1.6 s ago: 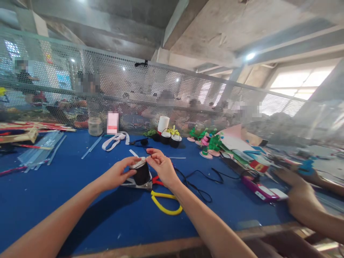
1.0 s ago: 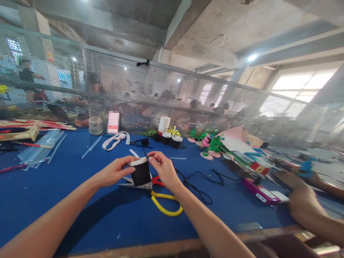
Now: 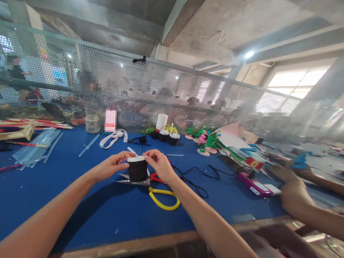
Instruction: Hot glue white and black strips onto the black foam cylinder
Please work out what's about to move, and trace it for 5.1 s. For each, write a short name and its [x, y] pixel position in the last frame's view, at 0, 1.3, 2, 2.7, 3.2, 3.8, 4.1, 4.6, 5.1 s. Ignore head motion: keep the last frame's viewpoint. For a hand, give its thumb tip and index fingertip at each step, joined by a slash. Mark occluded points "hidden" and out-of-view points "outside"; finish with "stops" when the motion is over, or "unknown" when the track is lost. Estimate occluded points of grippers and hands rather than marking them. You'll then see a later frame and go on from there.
black foam cylinder with strips: [138, 168] [135, 173] [135, 173] [136, 173] [139, 173] [135, 163] stops
blue hot glue gun: hidden [161, 157] [161, 157] [161, 157] [161, 157] [160, 154] [165, 140] [148, 162] [147, 163]
left hand: [131, 165]/[134, 162] [136, 169]/[137, 167] [136, 166]/[134, 168] [136, 168]/[133, 170] [138, 166]/[133, 171] [134, 162]/[130, 164] stops
right hand: [145, 157]/[149, 160] [141, 161]/[144, 165] [142, 161]/[143, 164] [138, 146]/[140, 148] [147, 145]/[146, 152] [163, 161]/[163, 159] [162, 148]/[164, 150] [149, 166]/[148, 167] [148, 167]/[147, 169]

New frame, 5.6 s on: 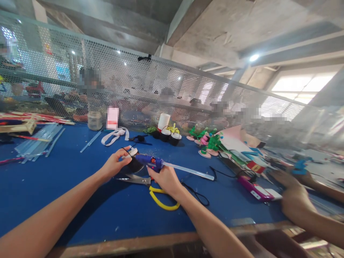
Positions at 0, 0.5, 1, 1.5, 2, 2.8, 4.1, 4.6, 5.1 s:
blue hot glue gun: [152, 162] [152, 162] [153, 162] [154, 161] [155, 159] [156, 158] [161, 156] stops
right hand: [149, 166]/[148, 168] [149, 166]/[149, 170] [150, 166]/[149, 169] [151, 165]/[150, 169] [150, 165]/[149, 168] [152, 164]/[151, 168] [154, 163]/[157, 170] stops

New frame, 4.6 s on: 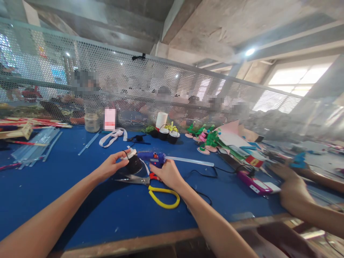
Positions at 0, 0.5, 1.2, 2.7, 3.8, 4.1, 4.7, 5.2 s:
blue hot glue gun: [155, 157] [155, 155] [153, 157] [162, 154] hidden hidden [167, 159] [167, 159]
right hand: [151, 164]/[154, 172] [151, 163]/[155, 171] [150, 165]/[152, 171] [163, 155]/[165, 162] [144, 150]/[146, 152] [146, 150]/[146, 153] [143, 153]/[145, 156] [142, 156]/[143, 158]

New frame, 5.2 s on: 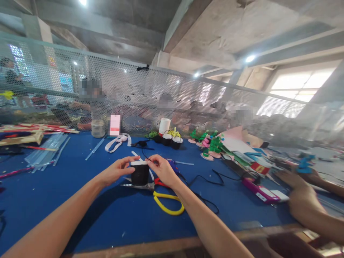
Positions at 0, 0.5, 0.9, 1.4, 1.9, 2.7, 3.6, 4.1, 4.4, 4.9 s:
black foam cylinder with strips: [140, 173] [137, 174] [138, 172] [142, 175] [145, 179] [146, 183] [143, 171] [141, 170] stops
blue hot glue gun: [173, 166] [173, 166] [173, 166] [173, 166] [173, 166] hidden [167, 163] [173, 151] [163, 161] [159, 167]
left hand: [137, 170]/[136, 167] [138, 170]/[136, 165] [141, 170]/[143, 168] [143, 171]/[140, 171] [146, 175]/[140, 177] [147, 176]/[139, 178] [140, 170]/[137, 171] [139, 168]/[136, 169] [139, 166]/[135, 170] [139, 165]/[136, 169]
right hand: [148, 161]/[149, 164] [145, 165]/[146, 167] [145, 166]/[146, 169] [148, 163]/[147, 163] [152, 155]/[142, 159] [138, 121]/[127, 132] [172, 168]/[171, 167] [163, 154]/[164, 156] [157, 167]/[159, 171] [154, 171]/[158, 178]

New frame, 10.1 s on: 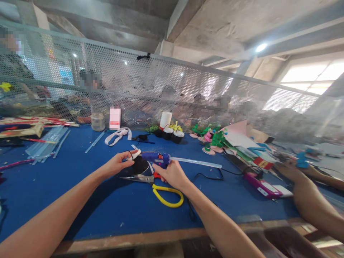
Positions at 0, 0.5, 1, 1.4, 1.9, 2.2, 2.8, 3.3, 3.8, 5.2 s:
black foam cylinder with strips: [139, 163] [139, 163] [140, 163] [139, 163] [139, 163] [138, 164] [138, 169] [138, 164] [142, 170] [140, 171]
blue hot glue gun: [160, 158] [161, 157] [161, 157] [161, 157] [169, 146] [167, 149] [169, 157] stops
left hand: [136, 161]/[130, 163] [136, 161]/[130, 163] [136, 161]/[130, 163] [136, 161]/[129, 163] [136, 163]/[129, 163] [135, 163]/[129, 164] [136, 164]/[135, 163] [136, 162]/[131, 163] [137, 166]/[133, 166] [141, 165]/[139, 161]
right hand: [154, 163]/[158, 171] [154, 163]/[159, 172] [155, 163]/[160, 172] [154, 164]/[160, 173] [164, 152]/[167, 155] [165, 150]/[166, 159] [124, 152]/[132, 157] [146, 147]/[146, 149] [151, 152]/[151, 156] [146, 158]/[149, 161]

